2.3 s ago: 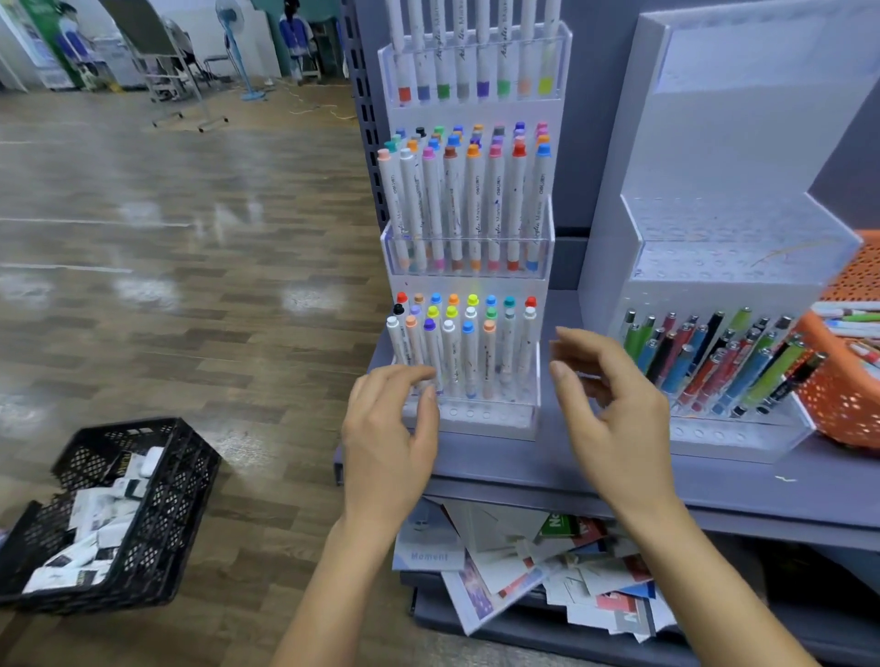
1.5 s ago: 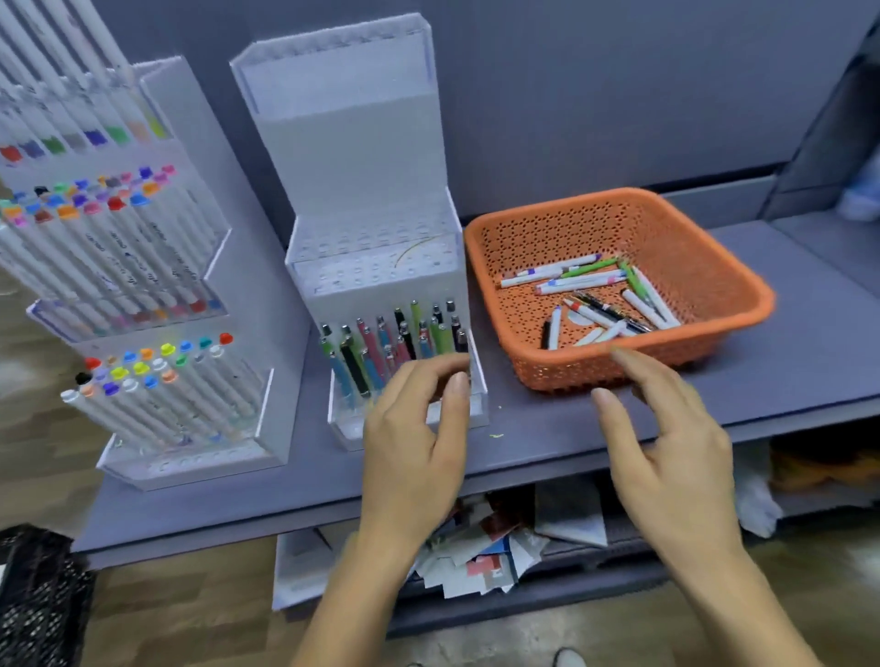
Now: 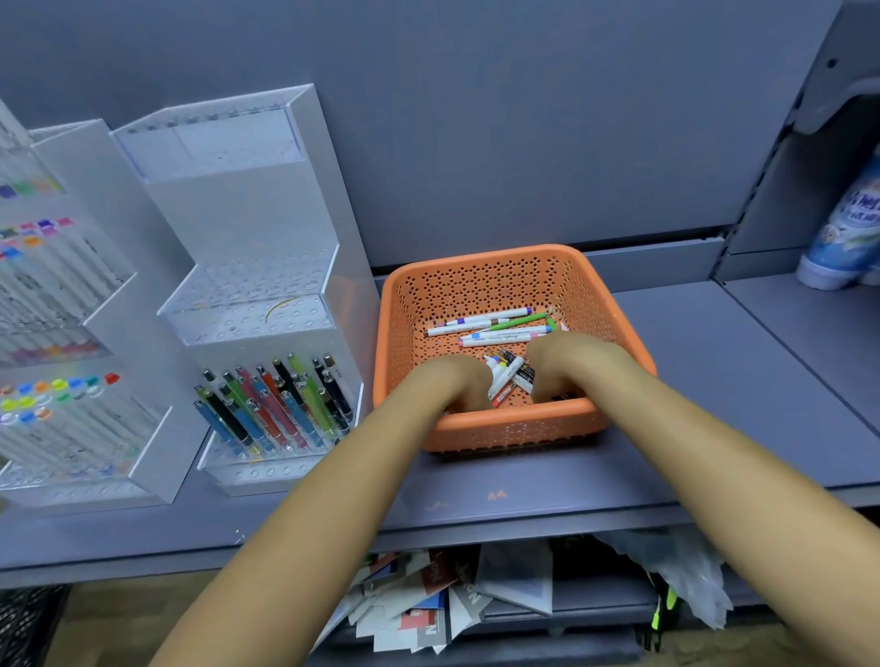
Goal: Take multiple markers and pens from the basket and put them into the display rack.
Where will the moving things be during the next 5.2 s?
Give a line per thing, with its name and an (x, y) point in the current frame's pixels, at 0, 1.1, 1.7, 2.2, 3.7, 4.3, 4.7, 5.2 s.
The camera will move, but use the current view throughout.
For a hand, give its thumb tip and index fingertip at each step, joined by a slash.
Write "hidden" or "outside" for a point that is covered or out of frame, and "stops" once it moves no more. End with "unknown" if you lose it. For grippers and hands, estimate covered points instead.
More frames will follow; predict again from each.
black pen with silver clicker: hidden (514, 315) (428, 288) (272, 346) hidden hidden hidden hidden
white marker with reddish-brown cap: hidden (475, 293) (381, 266) (174, 347) (159, 418) (80, 387) (71, 422) (87, 429)
orange-red pen: hidden hidden hidden (141, 342) (126, 408) (6, 447) outside (12, 455)
black pen with silver clicker: hidden hidden hidden (164, 466) (98, 438) (52, 460) (22, 474) outside
white marker with blue cap: hidden (457, 296) (361, 276) (131, 361) (108, 413) outside outside outside
white marker with yellow cap: hidden (464, 297) (351, 295) (118, 381) (83, 435) outside outside outside
left hand: (494, 397)/(479, 376) (482, 321)/(476, 329) (374, 259)/(395, 288) (150, 350)/(177, 367) (132, 413)/(155, 429) (13, 453)/(39, 451) outside/(23, 455) (5, 463)/(50, 458)
right hand: (541, 392)/(541, 381) (538, 339)/(539, 346) (424, 331)/(437, 213) (292, 380)/(277, 292) (136, 408)/(142, 354) (82, 382)/(57, 342) (66, 415)/(38, 383) (72, 409)/(57, 380)

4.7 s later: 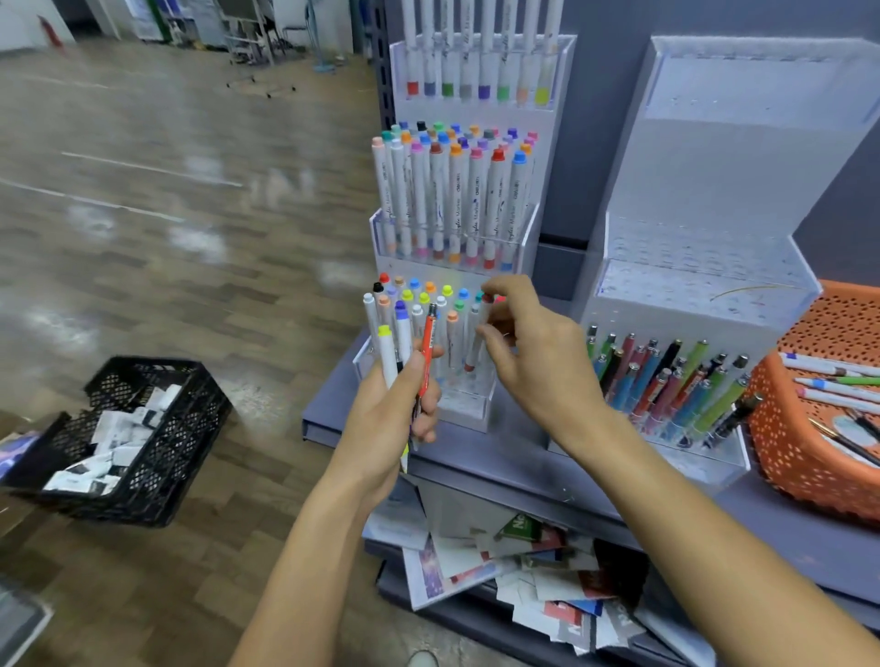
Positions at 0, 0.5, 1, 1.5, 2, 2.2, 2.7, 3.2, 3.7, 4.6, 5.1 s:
orange-red pen: (426, 347) (451, 349) (580, 361) (642, 374) (615, 398) (616, 401) (616, 401) (616, 401) (616, 401) hidden hidden
black pen with silver clicker: (457, 370) (417, 373) (504, 382) (522, 376) (540, 369) (563, 371) (624, 374) (688, 378) (630, 400) hidden hidden
white marker with blue cap: (404, 337) (422, 341) (516, 373) (552, 344) (568, 349) (597, 352) (649, 345) (584, 334) (584, 347) (545, 322) (502, 326)
white marker with yellow cap: (389, 363) (403, 366) (492, 381) (522, 367) (527, 371) (556, 376) (616, 386) (552, 362) (551, 373) (478, 350) (454, 338)
left hand: (418, 346)/(441, 350) (440, 354)/(466, 362) (535, 374)/(559, 378) (550, 361)/(565, 379) (571, 354)/(597, 373) (597, 389)/(622, 396) (649, 398)/(666, 404) (581, 358)/(577, 389) (582, 369)/(583, 398) (507, 345)/(521, 313) (443, 345)/(485, 290)
right hand: (480, 326)/(485, 290) (491, 323)/(478, 289) (588, 343)/(612, 302) (654, 356)/(662, 331) (622, 383)/(622, 372) (648, 368)/(644, 345) (652, 378)/(648, 372) (710, 343)/(722, 340) (634, 382)/(637, 382) (543, 307)/(573, 272) (508, 301)/(521, 283)

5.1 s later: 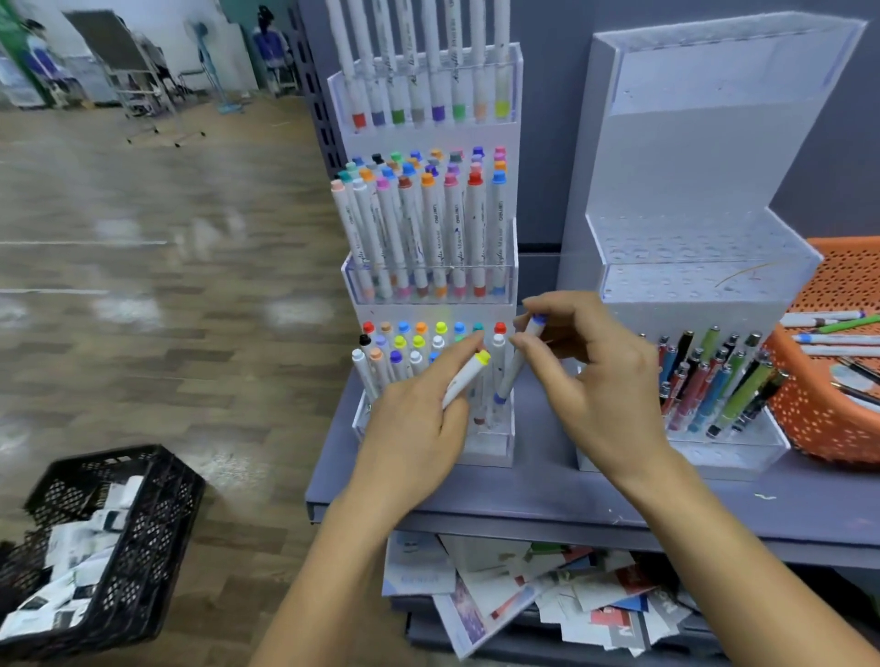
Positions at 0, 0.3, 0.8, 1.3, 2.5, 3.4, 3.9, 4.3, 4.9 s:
white marker with blue cap: (518, 359) (504, 381) (504, 385) (515, 367) (494, 396) (495, 384) stops
white marker with yellow cap: (465, 380) (460, 384) (420, 412) (412, 378) (426, 379) (369, 391) (363, 403) stops
left hand: (453, 389)/(488, 322) (442, 397)/(486, 336) (439, 400)/(432, 399) (404, 387)/(430, 402) (417, 396)/(444, 385) (350, 431)/(358, 417) (348, 433)/(358, 416) (349, 430)/(357, 412) (478, 389)/(489, 376)
right hand: (519, 331)/(528, 308) (494, 352)/(497, 330) (496, 357)/(501, 333) (513, 340)/(519, 319) (494, 357)/(495, 328) (361, 370)/(367, 358) (347, 373)/(355, 366) (376, 391)/(364, 356) (651, 438)/(635, 394)

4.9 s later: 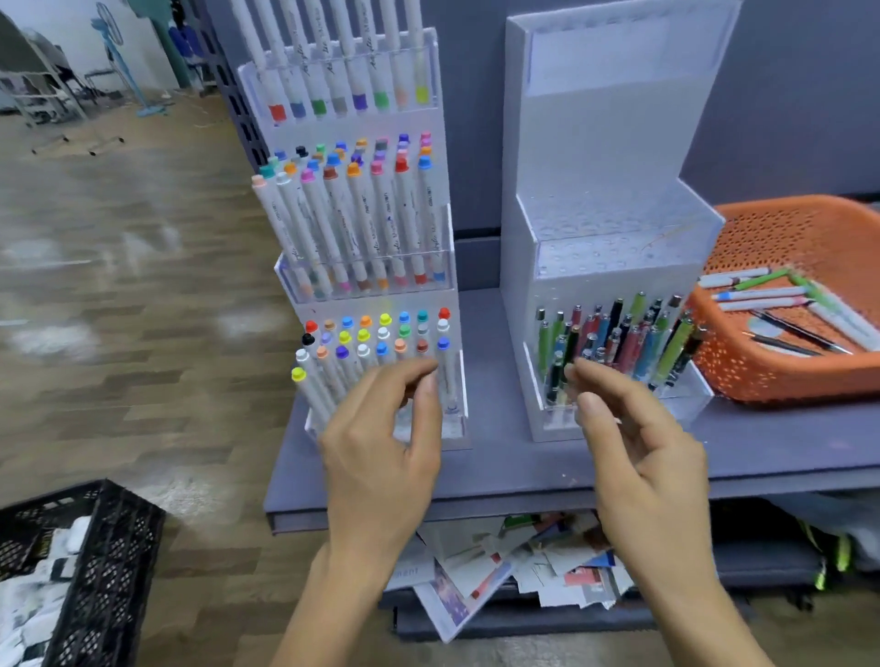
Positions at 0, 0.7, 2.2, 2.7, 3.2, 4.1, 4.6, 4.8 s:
white marker with peach cap: hidden hidden hidden (828, 337) (820, 226) (811, 241) (602, 290) (586, 298)
white marker with black cap: hidden hidden (854, 344) (848, 342) (830, 237) (820, 265) (627, 251) (589, 270)
white marker with red cap: hidden (869, 334) (782, 326) (755, 277) (757, 263) (759, 272) (585, 370) (546, 389)
light blue pen: hidden hidden (828, 346) (798, 302) (803, 209) (799, 192) (591, 240) (553, 249)
black pen with silver tip: (799, 331) (799, 331) hidden (781, 292) (781, 269) (778, 198) (567, 248) (534, 272)
black pen with gold trim: (781, 344) (781, 344) hidden (741, 320) (786, 246) (789, 231) (570, 273) (531, 297)
left hand: (421, 376)/(433, 362) (827, 325)/(805, 300) (796, 340)/(776, 341) (751, 297)/(758, 312) (800, 245)/(784, 271) (772, 239)/(806, 259) (587, 285)/(604, 325) (542, 302)/(571, 328)
right hand: (586, 402)/(570, 363) outside (811, 319)/(811, 308) (815, 289)/(819, 284) (843, 194)/(849, 179) (809, 224)/(834, 177) (623, 344)/(598, 298) (605, 320)/(585, 284)

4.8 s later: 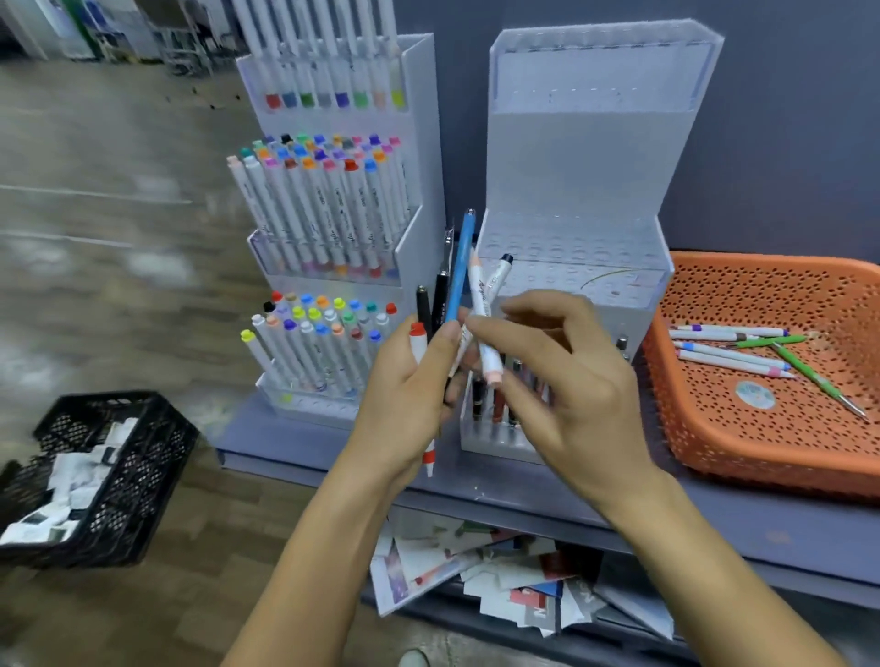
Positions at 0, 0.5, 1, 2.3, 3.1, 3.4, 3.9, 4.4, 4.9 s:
white marker with peach cap: (484, 319) (378, 289) (296, 324) hidden (277, 362) stops
white marker with black cap: (490, 293) (300, 335) (240, 319) (269, 345) (291, 360) (289, 371) stops
white marker with red cap: (424, 396) (251, 397) (203, 394) (210, 411) (195, 403) (191, 399) (230, 375) (300, 336) (303, 369)
light blue pen: (459, 267) (262, 295) (200, 280) (235, 308) (177, 302) (134, 297) (165, 283) (206, 289) (214, 298)
black pen with silver tip: (441, 285) (257, 309) (201, 293) (231, 326) (180, 311) (150, 311) (170, 283) (208, 295) (209, 304)
black pen with gold trim: (424, 308) (244, 340) (186, 322) (210, 348) (177, 339) (183, 338) (194, 335) (205, 333) (208, 341)
left hand: (451, 315)/(467, 345) (274, 338)/(291, 343) (219, 319)/(236, 328) (242, 348)/(252, 362) (210, 348)/(220, 344) (191, 325)/(183, 364) (167, 305)/(220, 345) (219, 317)/(246, 344) (221, 326)/(248, 349)
right hand: (502, 345)/(484, 305) (386, 287)/(372, 273) (295, 313)/(288, 279) (272, 312)/(281, 280) (276, 344)/(282, 330) (272, 336)/(287, 339) (248, 391)/(210, 340) (304, 349)/(290, 299) (306, 358)/(301, 347)

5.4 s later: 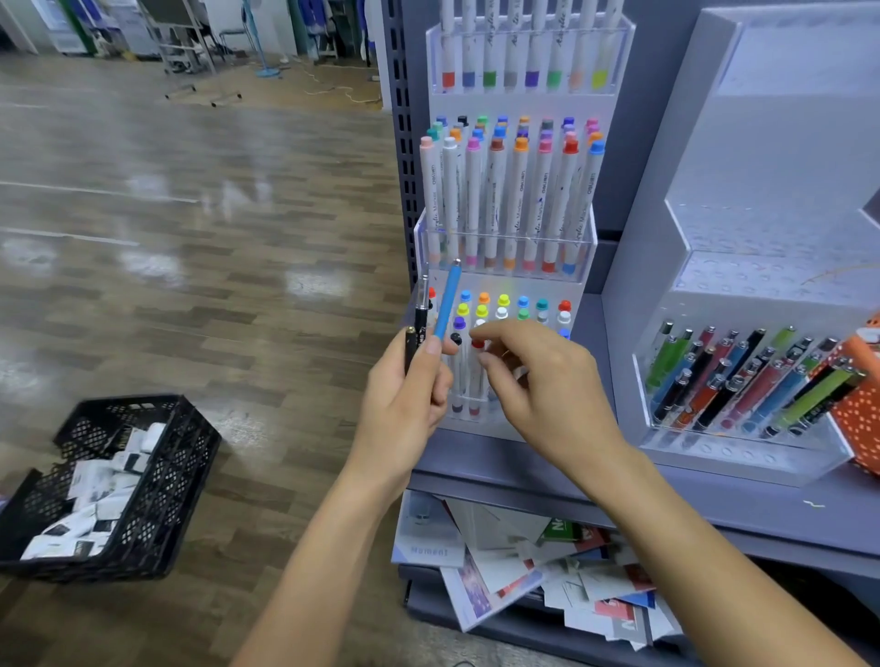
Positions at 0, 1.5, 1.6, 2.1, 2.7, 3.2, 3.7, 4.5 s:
white marker with red cap: (476, 375) (501, 372) stops
light blue pen: (447, 300) (786, 392) (767, 400) (776, 403) stops
black pen with silver tip: (421, 311) (721, 366) (721, 363) (762, 331) (799, 330) outside (782, 403) hidden
black pen with gold trim: (411, 349) (682, 384) (683, 382) (723, 369) (753, 353) (771, 343) (765, 357) outside
left hand: (432, 333)/(459, 348) (725, 380)/(758, 361) (725, 378)/(757, 367) (777, 353)/(790, 363) (789, 338)/(816, 378) (817, 330)/(849, 382) (767, 315)/(835, 345) (873, 376)/(853, 381)
right hand: (483, 350)/(472, 329) (785, 381)/(790, 349) (764, 393)/(762, 363) (870, 350)/(875, 298) (823, 386)/(812, 337) outside (785, 404)/(785, 363) outside

